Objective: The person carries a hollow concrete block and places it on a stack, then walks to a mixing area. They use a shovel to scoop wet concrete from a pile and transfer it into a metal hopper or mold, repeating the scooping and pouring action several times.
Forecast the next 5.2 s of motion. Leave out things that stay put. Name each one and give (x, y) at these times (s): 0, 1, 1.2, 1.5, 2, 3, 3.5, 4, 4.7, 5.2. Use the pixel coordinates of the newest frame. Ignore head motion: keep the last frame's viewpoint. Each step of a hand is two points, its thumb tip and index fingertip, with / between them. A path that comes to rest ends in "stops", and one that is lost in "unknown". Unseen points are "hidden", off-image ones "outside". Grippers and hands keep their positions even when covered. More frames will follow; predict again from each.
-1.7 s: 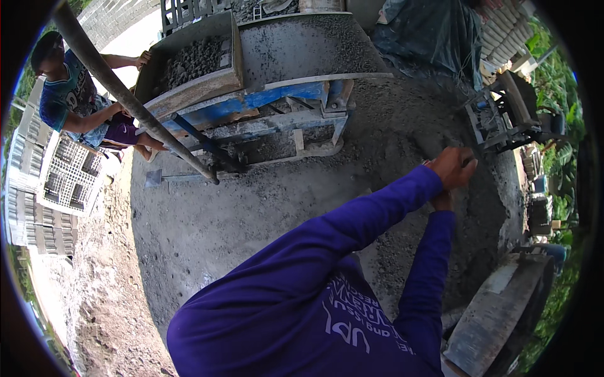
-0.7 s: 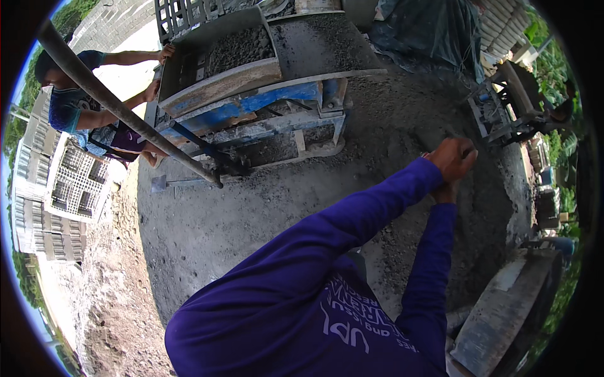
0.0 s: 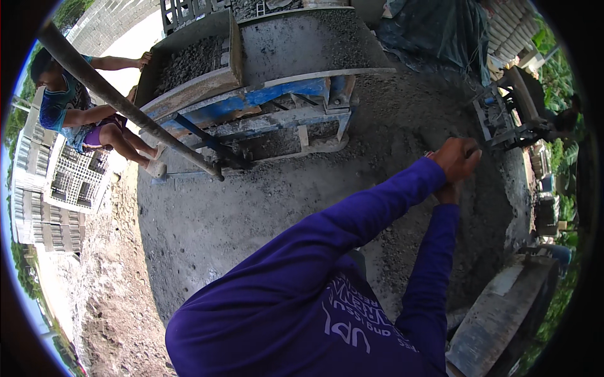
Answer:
shovel with wooden shaft and red D-grip: hidden (407, 222) (413, 234) (417, 240) (364, 257) (371, 240) (368, 201) (369, 224) (402, 206) (386, 201)
left hand: (477, 155)/(472, 156) (400, 216)/(399, 228) (408, 219)/(405, 231) (409, 217)/(406, 223) (365, 247)/(362, 247) (378, 233)/(373, 234) (368, 186)/(365, 187) (376, 216)/(371, 213) (393, 197)/(391, 198) (379, 193)/(376, 193)
right hand: (433, 163)/(447, 152) (424, 230)/(438, 232) (435, 254)/(445, 257) (438, 315)/(437, 318) (374, 334)/(372, 334) (363, 328)/(360, 328) (375, 259)/(374, 259) (354, 306)/(351, 307) (431, 266)/(430, 268) (412, 255)/(408, 257)

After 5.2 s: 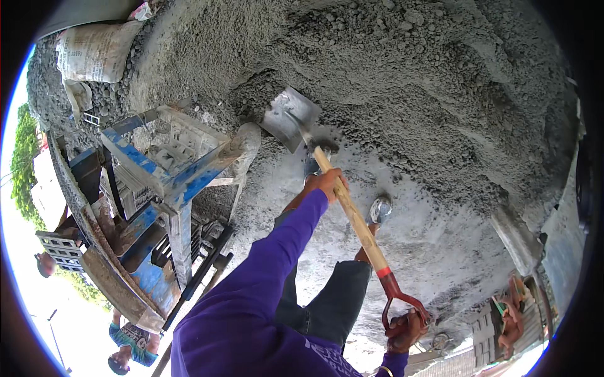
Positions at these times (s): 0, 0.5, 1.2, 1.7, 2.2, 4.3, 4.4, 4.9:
shovel with wooden shaft and red D-grip: (346, 203) (325, 178) (377, 224) (294, 151) (342, 179) (374, 279) (384, 307) (346, 346)
left hand: (335, 167)/(334, 169) (312, 148)/(311, 151) (370, 189)/(370, 193) (279, 118)/(279, 122) (335, 159)/(329, 160) (384, 286)/(380, 279) (386, 290)/(385, 285) (356, 302)/(358, 300)
right hand: (413, 303)/(411, 303) (398, 252)/(396, 253) (440, 320)/(441, 322) (381, 226)/(385, 229) (421, 266)/(418, 266) (410, 327)/(408, 325) (424, 350)/(425, 347) outside

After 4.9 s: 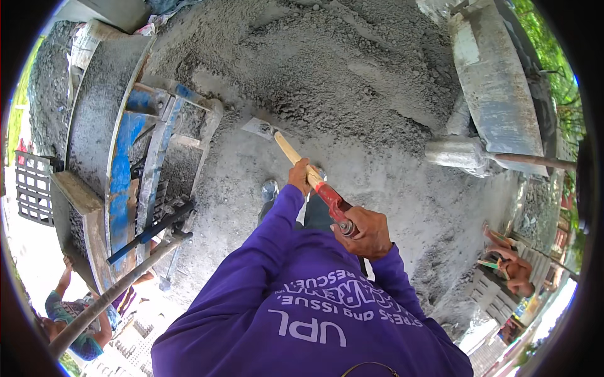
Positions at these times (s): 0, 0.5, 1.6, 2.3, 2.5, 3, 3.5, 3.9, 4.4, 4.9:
shovel with wooden shaft and red D-grip: (308, 172) (294, 163) (296, 160) (304, 146) (306, 162) (296, 193) (262, 261) (223, 197) (246, 89) (209, 57)
left hand: (306, 157)/(309, 162) (311, 149)/(314, 152) (319, 150)/(324, 154) (311, 133)/(317, 136) (309, 143)/(312, 146) (304, 169)/(308, 167) (275, 227)/(284, 225) (189, 156)/(195, 159) (101, 103)/(96, 110) (98, 111)/(97, 121)
right hand: (338, 229)/(348, 223) (314, 249)/(311, 220) (335, 236)/(322, 208) (357, 203)/(344, 181) (363, 210)/(342, 192) (325, 257)/(310, 237) (290, 293)/(286, 267) (280, 236)/(268, 197) (276, 99)/(281, 72) (232, 39)/(241, 23)

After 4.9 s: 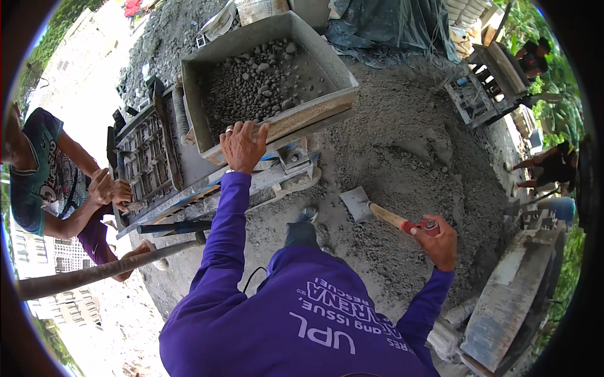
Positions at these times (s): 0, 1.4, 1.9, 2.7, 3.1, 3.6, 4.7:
shovel with wooden shaft and red D-grip: (391, 218) (393, 174) (383, 149) (383, 146) (384, 153) (383, 182) (334, 313)
left hand: (265, 126)/(254, 129) (266, 110)/(258, 120) (306, 109)/(303, 103) (294, 77)/(288, 64) (287, 81)/(289, 65) outside (325, 329)/(320, 328)
right hand: (416, 231)/(427, 220) (419, 151)/(432, 153) (407, 141)/(420, 141) (412, 143)/(423, 140) (416, 150)/(428, 146) (389, 201)/(401, 198) (309, 374)/(307, 374)

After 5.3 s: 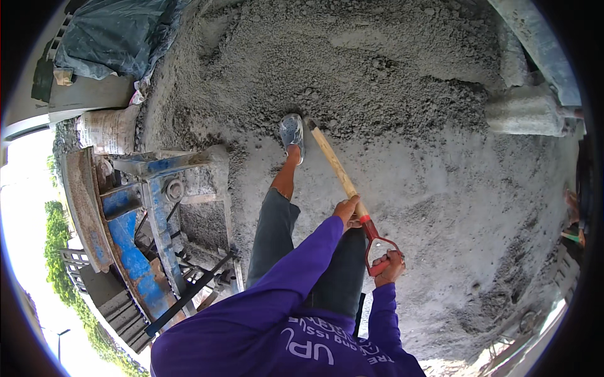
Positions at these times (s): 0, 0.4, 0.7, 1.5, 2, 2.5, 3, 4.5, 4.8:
shovel with wooden shaft and red D-grip: (340, 172) (336, 171) (328, 192) (91, 107) (81, 292) (375, 279) (383, 250) (287, 161) (69, 73)
left hand: (356, 191)/(356, 199) (320, 137)/(325, 146) (325, 156)/(325, 161) (71, 94)/(79, 95) (61, 229)/(67, 226) (379, 257)/(375, 254) (393, 265)/(391, 267) (260, 121)/(263, 127) (71, 71)/(77, 70)
right hand: (392, 250)/(391, 250) (398, 254)/(394, 255) (380, 293)/(376, 293) unknown

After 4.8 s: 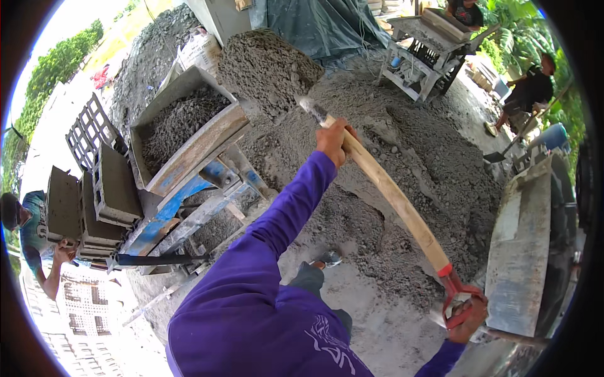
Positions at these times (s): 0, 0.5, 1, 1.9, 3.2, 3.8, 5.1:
shovel with wooden shaft and red D-grip: (368, 165) (253, 230) (340, 351) (365, 302) (344, 277) (231, 200) (407, 320)
left hand: (343, 120)/(345, 128) (229, 166)/(233, 166) (349, 336)/(345, 334) (358, 310)/(355, 310) (353, 254)/(349, 257) (209, 159)/(202, 165) (414, 306)/(411, 306)
right hand: (473, 299)/(474, 295) (325, 326)/(329, 330) outside (346, 353)/(346, 355) outside (344, 288)/(334, 295) outside

